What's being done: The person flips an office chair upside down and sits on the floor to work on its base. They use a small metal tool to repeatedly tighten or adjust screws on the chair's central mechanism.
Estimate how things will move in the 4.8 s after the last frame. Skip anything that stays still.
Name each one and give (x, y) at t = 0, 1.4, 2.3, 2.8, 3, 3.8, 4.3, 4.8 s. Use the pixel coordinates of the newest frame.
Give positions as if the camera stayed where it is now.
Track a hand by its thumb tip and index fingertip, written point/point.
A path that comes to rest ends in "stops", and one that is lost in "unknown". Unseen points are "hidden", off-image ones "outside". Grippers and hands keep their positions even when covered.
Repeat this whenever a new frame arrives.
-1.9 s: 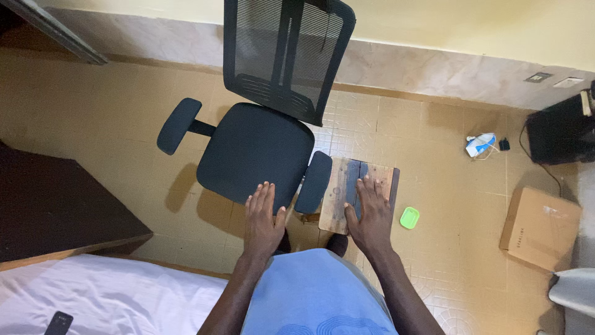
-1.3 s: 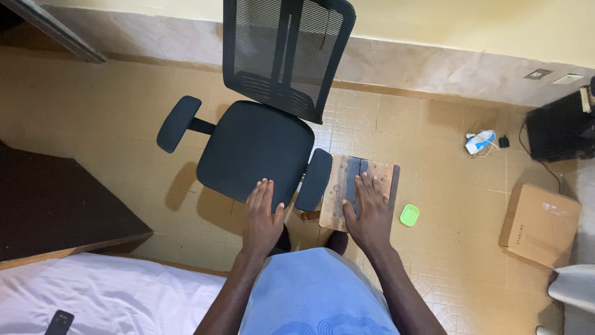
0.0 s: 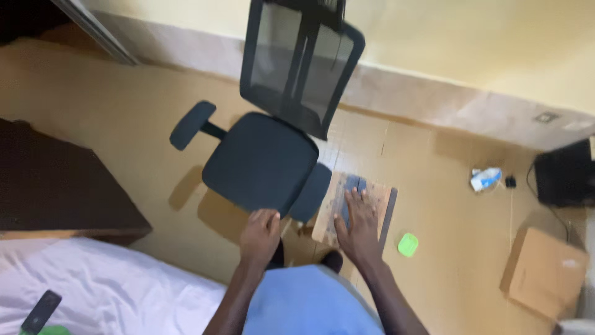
black mesh office chair: (264, 154) (264, 154) (262, 158) (251, 142) (252, 138) (220, 144) (212, 127) (233, 136)
left hand: (275, 217)/(275, 215) (260, 204)/(256, 199) (215, 163)/(203, 157) (217, 178)/(207, 177) (220, 181)/(211, 177) (231, 168)/(227, 165) (217, 178)/(225, 182) (237, 181)/(249, 192)
right hand: (338, 217)/(349, 193) (335, 204)/(344, 180) (233, 200)/(252, 191) (209, 166)/(234, 168) (210, 164)/(234, 167) (218, 157)/(252, 157) (225, 145)/(254, 151) (201, 163)/(229, 164)

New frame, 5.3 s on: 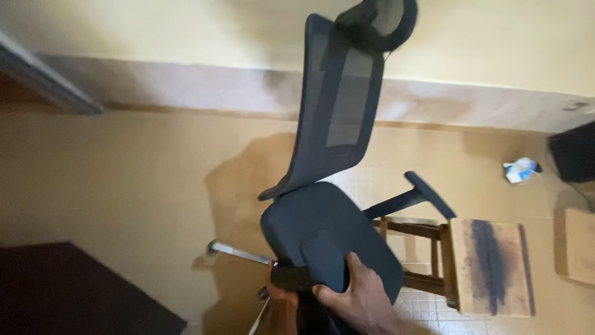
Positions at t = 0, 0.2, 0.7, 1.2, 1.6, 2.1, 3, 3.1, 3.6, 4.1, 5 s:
black mesh office chair: (321, 228) (321, 236) (312, 234) (317, 232) (322, 233) (353, 221) (427, 235) (425, 238) (427, 241) (409, 226) (559, 252)
left hand: (275, 248)/(290, 249) (271, 250)/(287, 249) (265, 257)/(283, 253) (269, 242)/(287, 233) (261, 276)/(275, 261) (323, 247)/(324, 269) (492, 249)/(475, 259) (503, 246)/(485, 259) (528, 250)/(510, 256) (496, 245)/(491, 239) (461, 306)/(466, 291)
right hand: (320, 286)/(352, 251) (337, 297)/(367, 260) (359, 322)/(379, 271) (379, 315)/(384, 272) (446, 297)/(429, 250) (489, 280)/(479, 251) (500, 260)/(498, 254) (494, 257)/(494, 252) (483, 246)/(484, 249) (470, 235)/(466, 236) outside/(575, 281)

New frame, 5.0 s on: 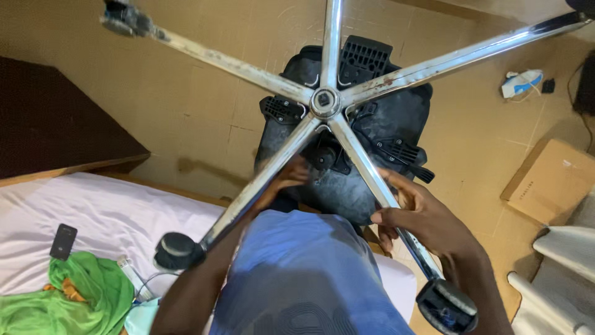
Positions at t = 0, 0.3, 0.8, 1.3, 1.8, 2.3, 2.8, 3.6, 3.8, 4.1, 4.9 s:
black mesh office chair: (344, 135) (358, 137) (371, 142) (377, 161) (352, 152) (336, 131) (329, 149) (324, 148) (328, 146) (340, 133) (337, 112)
left hand: (284, 180)/(303, 174) (275, 165)/(290, 147) (339, 197)/(337, 174) (362, 217)/(352, 193) (320, 163)/(333, 176) (252, 98)/(255, 104) (283, 77)/(292, 86) (294, 89)/(300, 95) (294, 93)/(300, 99) (290, 98)/(296, 102) (296, 139)/(298, 136)
right hand: (372, 220)/(366, 172) (387, 216)/(378, 172) (434, 233)/(424, 180) (451, 248)/(436, 196) (423, 205)/(403, 211) (344, 203)/(333, 196) (312, 206)/(314, 197) (312, 201)/(314, 194) (321, 199)/(324, 193) (344, 192)/(343, 185) (397, 129)/(391, 127)

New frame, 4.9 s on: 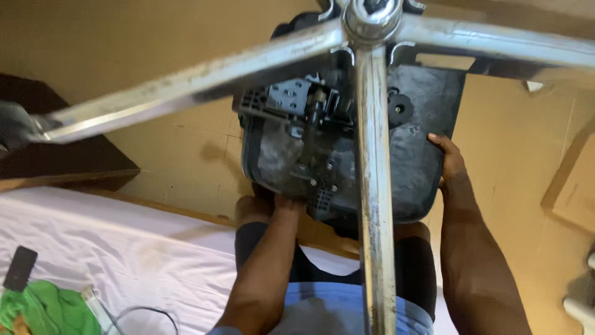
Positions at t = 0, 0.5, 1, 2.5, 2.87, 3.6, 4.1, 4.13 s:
black mesh office chair: (351, 119) (346, 99) (353, 89) (345, 95) (342, 100) (379, 131) stops
left hand: (301, 156)/(304, 152) (314, 166)/(317, 159) (284, 172)/(285, 166) (320, 193)/(306, 180) (310, 183)/(301, 170) (418, 259)/(421, 244) (481, 178)/(477, 172) (479, 175)/(475, 169)
right hand: (433, 136)/(423, 133) (420, 135)/(430, 121) (393, 170)/(411, 155) (349, 186)/(358, 173) (348, 192)/(356, 181) (465, 260)/(463, 254) (499, 198)/(500, 196) (494, 195)/(494, 194)

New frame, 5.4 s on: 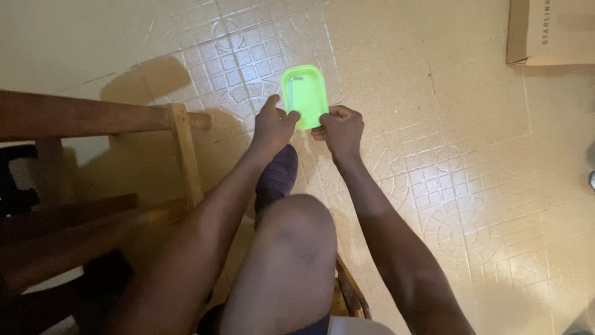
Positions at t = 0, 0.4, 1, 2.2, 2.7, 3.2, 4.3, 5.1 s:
small green plastic tray: (304, 97) (299, 103) (298, 126) outside stops
silver hex key: (292, 90) (288, 96) (298, 119) hidden hidden hidden hidden hidden
left hand: (295, 110)/(281, 95) (295, 130)/(293, 114) (291, 139)/(292, 123) outside/(154, 294) unknown
right hand: (324, 116)/(320, 115) (293, 101)/(295, 102) (297, 125)/(307, 122) outside unknown

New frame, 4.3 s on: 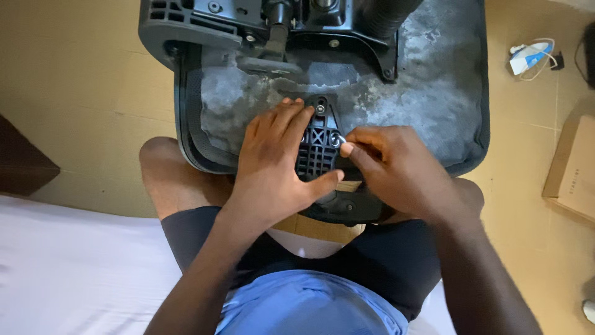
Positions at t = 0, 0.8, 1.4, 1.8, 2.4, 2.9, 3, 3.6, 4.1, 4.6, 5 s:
silver hex key: (348, 145) (354, 153) (348, 135) (344, 135) (331, 140) (344, 144) (336, 147) (324, 147) (334, 140) (355, 117) (345, 142)
left hand: (335, 175)/(305, 109) (331, 178)/(309, 108) (333, 178)/(311, 109) (332, 176)/(309, 103) (328, 157)/(336, 119) (310, 143)/(325, 132) (309, 142)/(323, 131) (309, 140)/(320, 127) (309, 143)/(323, 121) (316, 141)/(327, 125) (312, 138)/(325, 124)
right hand: (341, 145)/(343, 145) (341, 146)/(349, 165) (345, 139)/(346, 157) (342, 141)/(345, 148) (334, 144)/(336, 137) (341, 148)/(338, 156) (333, 150)/(332, 157) (321, 152)/(329, 165) (336, 149)/(333, 151) (361, 124)/(351, 133) (348, 147)/(338, 156)

